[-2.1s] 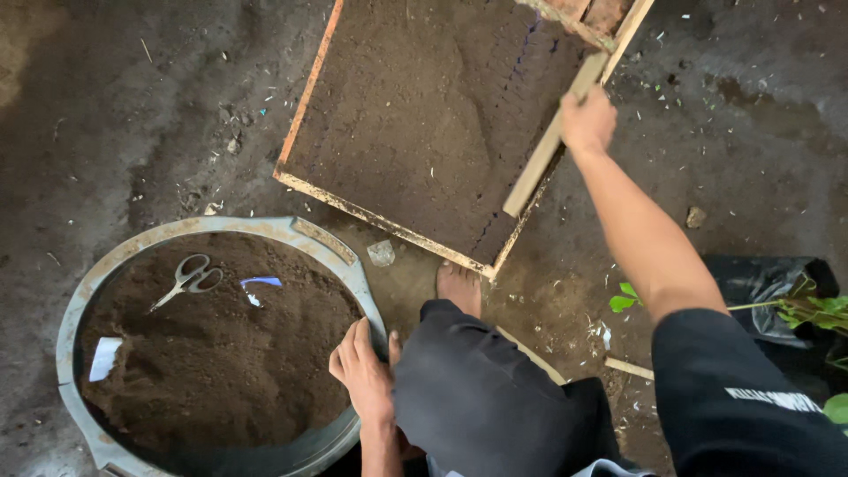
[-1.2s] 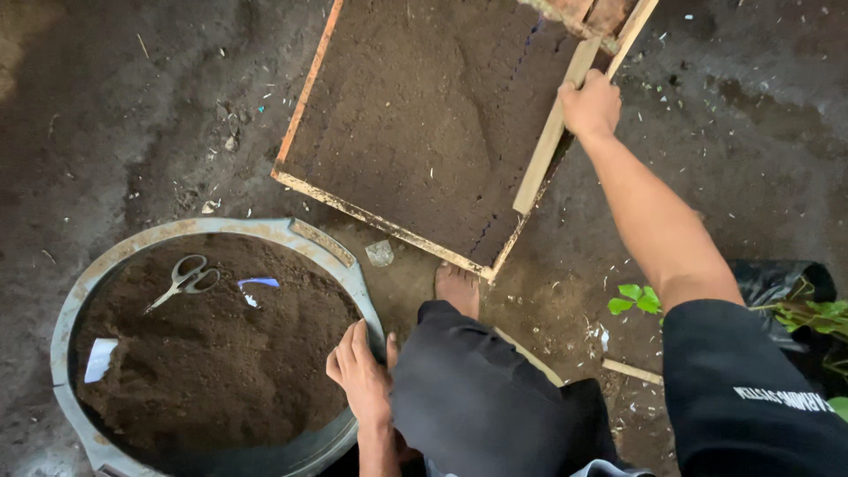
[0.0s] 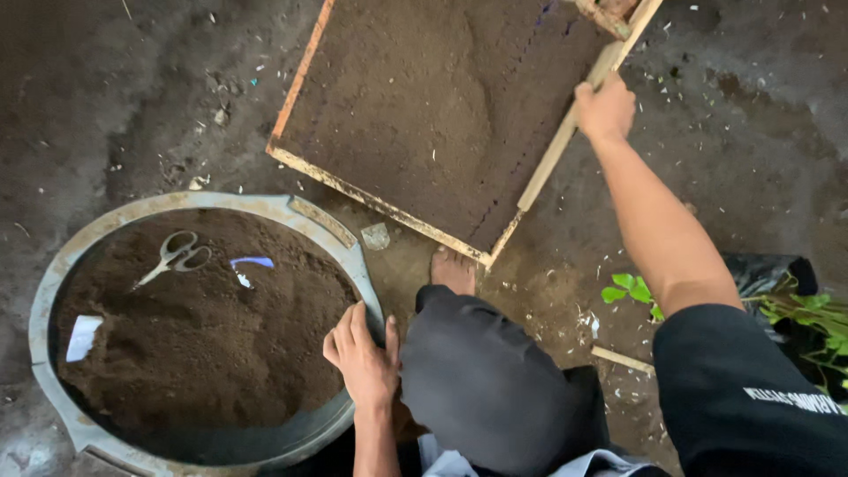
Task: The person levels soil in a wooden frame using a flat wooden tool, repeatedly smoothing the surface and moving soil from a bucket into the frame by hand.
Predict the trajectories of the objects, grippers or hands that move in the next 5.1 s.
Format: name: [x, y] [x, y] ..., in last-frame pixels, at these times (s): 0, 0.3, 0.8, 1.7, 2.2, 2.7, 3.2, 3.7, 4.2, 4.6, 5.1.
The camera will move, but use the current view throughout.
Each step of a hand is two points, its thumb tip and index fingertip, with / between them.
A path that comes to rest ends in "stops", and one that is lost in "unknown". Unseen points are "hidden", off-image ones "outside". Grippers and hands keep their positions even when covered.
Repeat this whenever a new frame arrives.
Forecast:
flat wooden slat: [567, 127] [516, 138] [497, 162] [475, 38] [373, 14] outside outside outside [463, 49] [347, 30] [430, 89]
left hand: [390, 319]/[362, 305] [391, 318]/[363, 304] [391, 318]/[361, 303] [410, 261]/[395, 240] [397, 255]/[392, 237] [398, 257]/[391, 237] [400, 255]/[394, 240] [399, 258]/[392, 240] stops
right hand: [588, 85]/[598, 93] [531, 98]/[536, 101] [523, 128]/[526, 131] outside outside outside outside outside [500, 5]/[498, 31] outside [447, 41]/[454, 70]

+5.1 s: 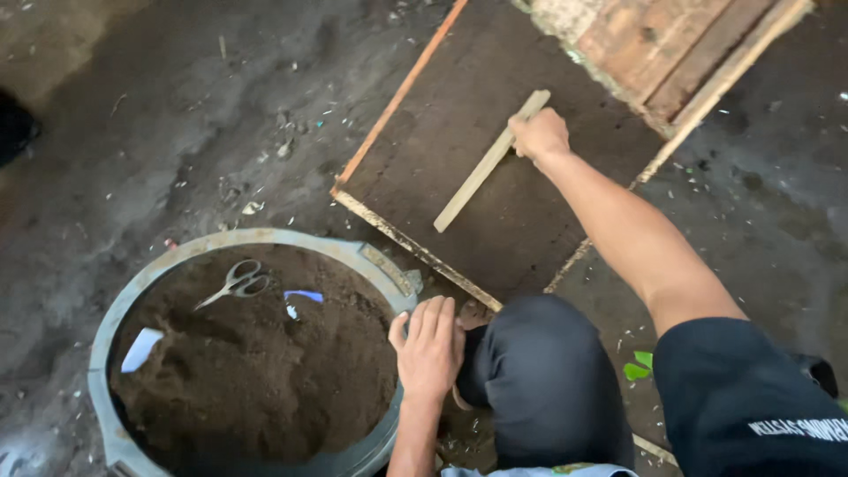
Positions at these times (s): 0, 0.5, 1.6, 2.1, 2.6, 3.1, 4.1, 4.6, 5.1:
flat wooden slat: [493, 159] [530, 104] [515, 150] [559, 128] stops
left hand: [453, 318]/[450, 301] [455, 319]/[451, 302] [458, 318]/[455, 301] [462, 322]/[460, 307] [537, 196]/[526, 176] [554, 171]/[548, 164] [517, 297]/[510, 276] [537, 212]/[531, 188] [528, 200]/[531, 191]
right hand: [515, 120]/[518, 146] [579, 85]/[570, 96] [550, 117]/[548, 143] [597, 115]/[591, 131] [580, 179]/[578, 159] [564, 158]/[561, 150] [590, 185]/[590, 170] [544, 204]/[538, 184] [529, 202]/[515, 193]

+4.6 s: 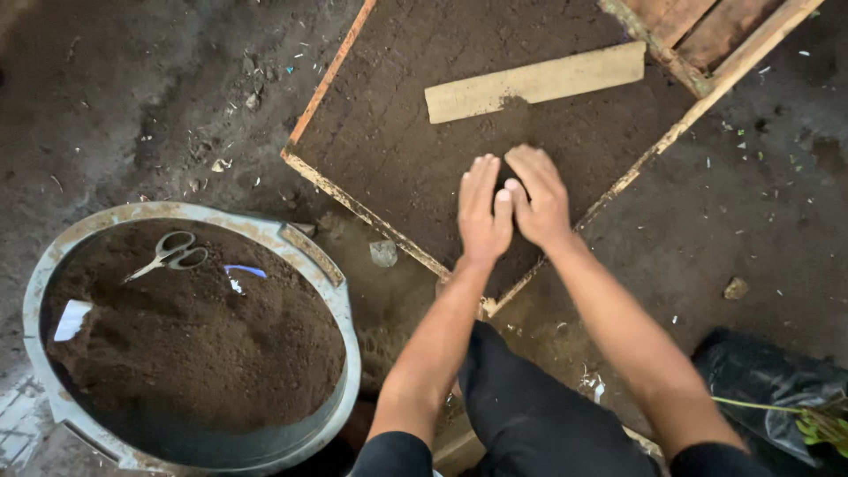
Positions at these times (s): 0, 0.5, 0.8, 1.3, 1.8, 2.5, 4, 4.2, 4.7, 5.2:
flat wooden slat: [535, 82] [535, 82] [535, 82] [544, 91] outside [465, 59] [424, 96] [458, 160] [518, 58] outside
left hand: [504, 191]/[497, 161] [478, 181]/[480, 170] [226, 374]/[215, 355] [376, 348]/[330, 326] [367, 344]/[339, 323] [378, 346]/[347, 318] stops
right hand: [511, 181]/[507, 156] [482, 182]/[469, 170] [263, 347]/[239, 314] [556, 111]/[553, 64] outside [481, 69]/[469, 54] [430, 107]/[422, 104] [466, 170]/[457, 166] [533, 68]/[516, 49] [556, 13]/outside

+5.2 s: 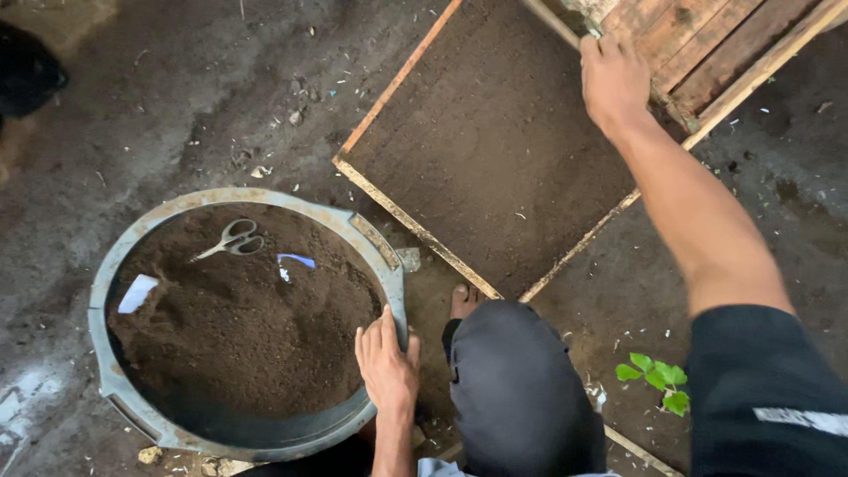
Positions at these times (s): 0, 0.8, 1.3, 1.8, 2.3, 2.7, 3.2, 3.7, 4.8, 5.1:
flat wooden slat: [583, 46] [607, 87] [574, 110] [593, 117] [608, 120] [534, 191] [522, 188] [500, 181] [458, 247] [485, 214]
right hand: [583, 62]/[585, 42] [602, 104]/[610, 95] [581, 121]/[587, 119] [597, 129]/[601, 129] [614, 129]/[620, 123] [537, 202]/[543, 202] [534, 193]/[525, 192] [516, 184]/[500, 185] [462, 254]/[474, 252] [505, 226]/[514, 222]

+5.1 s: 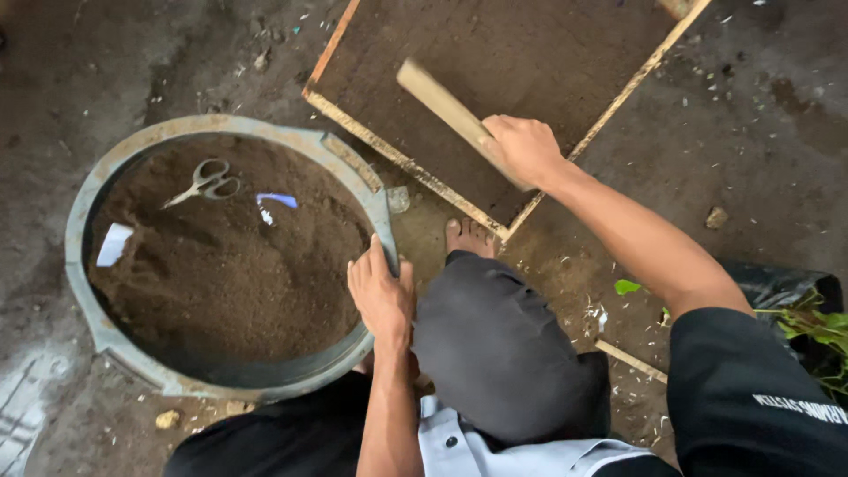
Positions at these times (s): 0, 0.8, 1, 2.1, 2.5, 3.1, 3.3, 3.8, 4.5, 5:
flat wooden slat: [466, 126] [533, 60] [529, 65] [569, 8] [569, 8] [569, 8] [562, 41] [464, 140] [477, 57] [447, 68]
left hand: [400, 260]/[377, 236] [402, 261]/[377, 235] [401, 261]/[377, 237] [483, 113]/[493, 96] [342, 192]/[354, 173] [389, 254]/[359, 234] [401, 252]/[378, 238] stops
right hand: [488, 137]/[498, 133] [554, 71]/[560, 84] [540, 83]/[549, 94] [517, 107]/[508, 96] [366, 175]/[349, 165] [572, 86]/[592, 43] [567, 86]/[583, 71] [485, 165]/[493, 154] [501, 101]/[512, 99] [465, 110]/[475, 111]

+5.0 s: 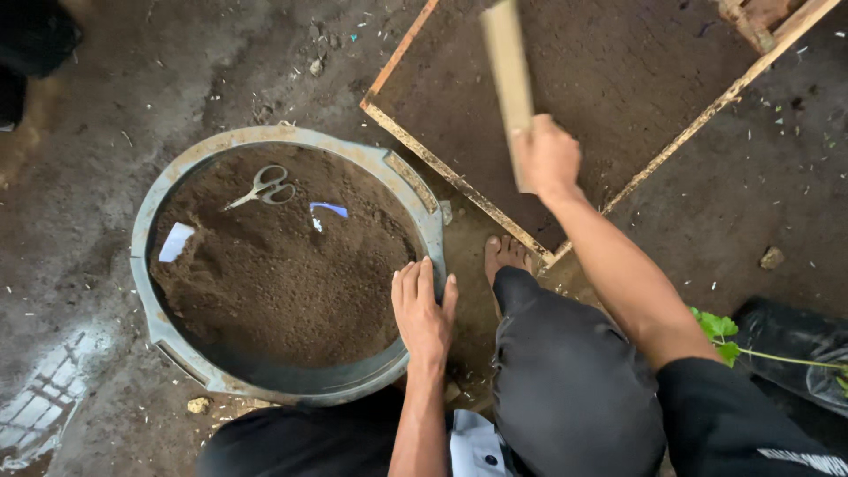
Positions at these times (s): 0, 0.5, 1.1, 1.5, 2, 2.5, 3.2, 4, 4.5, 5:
flat wooden slat: [513, 97] [475, 88] [526, 43] [483, 13] [515, 14] outside outside [544, 17] [494, 60] [471, 59]
right hand: [523, 136]/[532, 138] [487, 128]/[504, 114] [524, 84]/[532, 90] [483, 45]/[492, 53] [504, 42]/[500, 55] outside outside [596, 9]/[560, 9] [524, 53]/[510, 53] [508, 54]/[485, 53]

